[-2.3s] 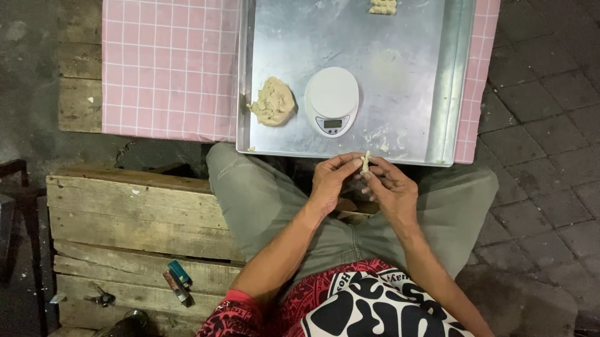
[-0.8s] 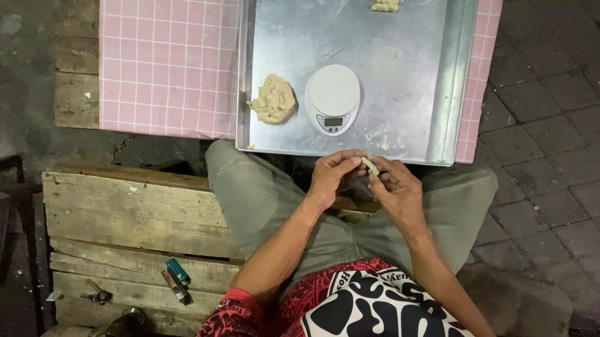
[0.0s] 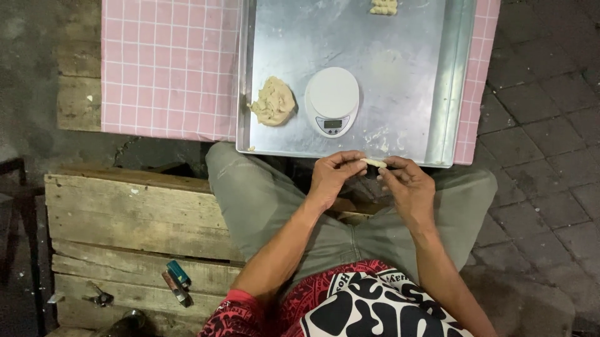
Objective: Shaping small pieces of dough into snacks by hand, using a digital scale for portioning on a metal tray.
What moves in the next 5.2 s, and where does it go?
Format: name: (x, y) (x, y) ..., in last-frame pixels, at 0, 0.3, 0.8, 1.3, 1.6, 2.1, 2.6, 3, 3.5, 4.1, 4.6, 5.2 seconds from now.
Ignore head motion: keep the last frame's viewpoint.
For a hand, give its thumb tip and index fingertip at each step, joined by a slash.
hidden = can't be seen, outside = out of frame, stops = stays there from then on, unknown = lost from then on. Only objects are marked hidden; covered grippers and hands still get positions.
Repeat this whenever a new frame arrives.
small twisted dough stick: (374, 163) (367, 135) (394, 30) (394, 20) (393, 22) (390, 23) (392, 26) (388, 21) (388, 20) (382, 17) stops
left hand: (365, 161)/(364, 154) (373, 136)/(373, 129) (393, 33)/(395, 26) (381, 25)/(381, 16) (382, 22)/(378, 19) (382, 23)/(380, 20) (389, 28)/(388, 21) (383, 22)/(380, 20) (385, 19)/(382, 17) (256, 89)/(252, 74) (277, 110)/(270, 98) (355, 139)/(351, 130)
right hand: (382, 169)/(386, 160) (429, 139)/(439, 133) (444, 116)/(470, 117) (443, 116)/(470, 117) (443, 116)/(469, 117) (442, 116)/(470, 117) (442, 116)/(470, 117) (443, 115)/(471, 116) (443, 116)/(471, 116) (440, 116)/(466, 119) (442, 117)/(462, 121) (402, 131)/(421, 116)

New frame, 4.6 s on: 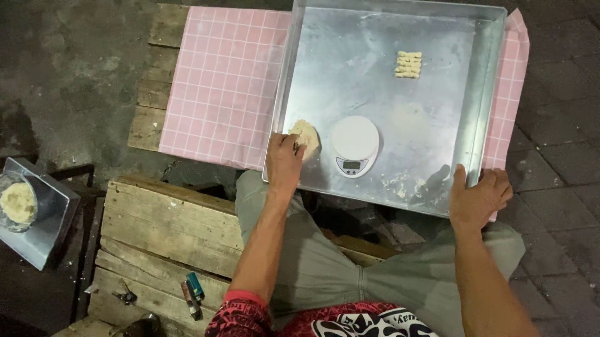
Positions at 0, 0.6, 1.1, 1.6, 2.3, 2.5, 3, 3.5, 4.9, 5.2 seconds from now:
small twisted dough stick: hidden (369, 178) (364, 189) (368, 159) (360, 197) (370, 212) (373, 214) (371, 216) hidden (369, 229)
left hand: (301, 147)/(296, 136) (367, 180)/(364, 171) (362, 186)/(365, 181) (314, 157)/(313, 152) (357, 195)/(356, 189) (364, 209)/(362, 204) (369, 211)/(369, 208) (367, 210)/(369, 213) (372, 209)/(373, 216) (375, 226)/(383, 213)
right hand: (460, 169)/(482, 174) (415, 178)/(434, 165) (366, 188)/(372, 184) (362, 162)/(369, 153) (361, 200)/(366, 190) (374, 217)/(378, 212) (372, 218)/(378, 207) (372, 219)/(376, 208) (361, 218)/(371, 210) (377, 223)/(383, 176)

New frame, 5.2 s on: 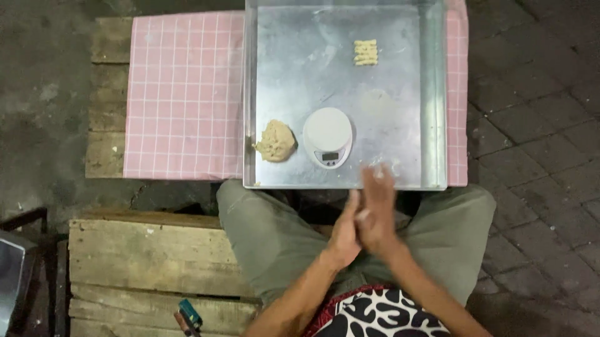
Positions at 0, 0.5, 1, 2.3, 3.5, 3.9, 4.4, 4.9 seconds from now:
small twisted dough stick: (362, 214) (368, 205) (357, 193) hidden hidden hidden hidden hidden
left hand: (367, 210)/(372, 196) (361, 196)/(362, 172) (357, 185)/(372, 178) (409, 139)/(399, 113) (437, 83)/(421, 49) (429, 137)/(409, 105) (435, 96)/(418, 63) (440, 81)/(424, 47)
right hand: (370, 206)/(366, 160) (363, 201)/(368, 160) (441, 162)/(451, 131) (438, 126)/(461, 122) (439, 126)/(461, 121) (441, 126)/(461, 121) stops

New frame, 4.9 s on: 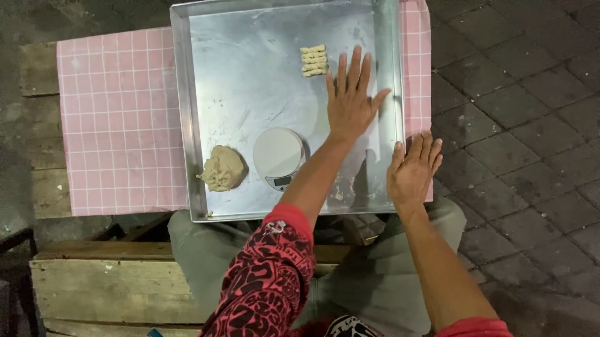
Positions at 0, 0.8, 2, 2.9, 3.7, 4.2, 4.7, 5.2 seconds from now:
small twisted dough stick: hidden hidden (351, 119) (332, 216) (317, 223) stops
left hand: (390, 94)/(368, 58) (387, 113)/(368, 77) (340, 124)/(338, 117) (315, 234)/(311, 217) (312, 226)/(313, 221) (309, 227)/(310, 224) (313, 229)/(314, 222) (313, 228)/(312, 219)
right hand: (400, 144)/(418, 135) (400, 146)/(417, 135) (398, 146)/(416, 137) (339, 218)/(341, 215) (323, 229)/(327, 221) (315, 235)/(320, 225) (317, 231)/(324, 222) (317, 231)/(323, 223)

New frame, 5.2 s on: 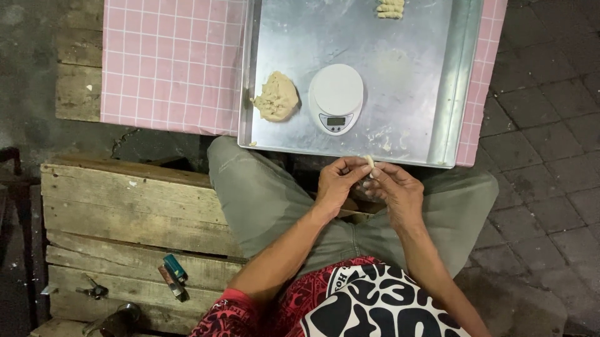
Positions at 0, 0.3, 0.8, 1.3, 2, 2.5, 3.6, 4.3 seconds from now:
small twisted dough stick: (370, 164) (367, 163) (368, 164) (366, 165) (366, 167) (367, 166) (371, 161) (381, 61)
left hand: (370, 167)/(366, 161) (367, 167)/(359, 155) (366, 166)/(362, 157) (365, 163)/(363, 157) (366, 161)/(365, 153) (365, 159)/(363, 155) (357, 156)/(357, 151) (347, 150)/(353, 153)
right hand: (373, 171)/(376, 166) (370, 170)/(376, 162) (372, 170)/(375, 161) (370, 172)/(375, 159) (367, 173)/(372, 159) (367, 175)/(370, 158) (381, 168)/(383, 159) (388, 62)/(392, 55)

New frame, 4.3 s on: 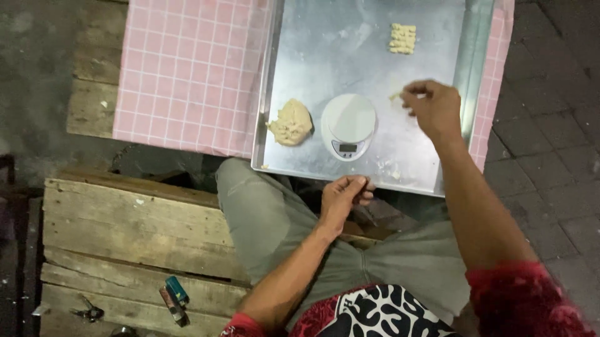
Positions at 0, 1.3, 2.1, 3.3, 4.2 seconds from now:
small twisted dough stick: (397, 95) (400, 59) stops
left hand: (363, 179)/(368, 181) (360, 177)/(366, 181) (360, 176)/(366, 180) (346, 156)/(332, 171) (303, 129)/(297, 102)
right hand: (404, 97)/(407, 90) (395, 77)/(395, 69) (398, 89)/(411, 68) (425, 160)/(460, 144) (425, 159)/(455, 147)

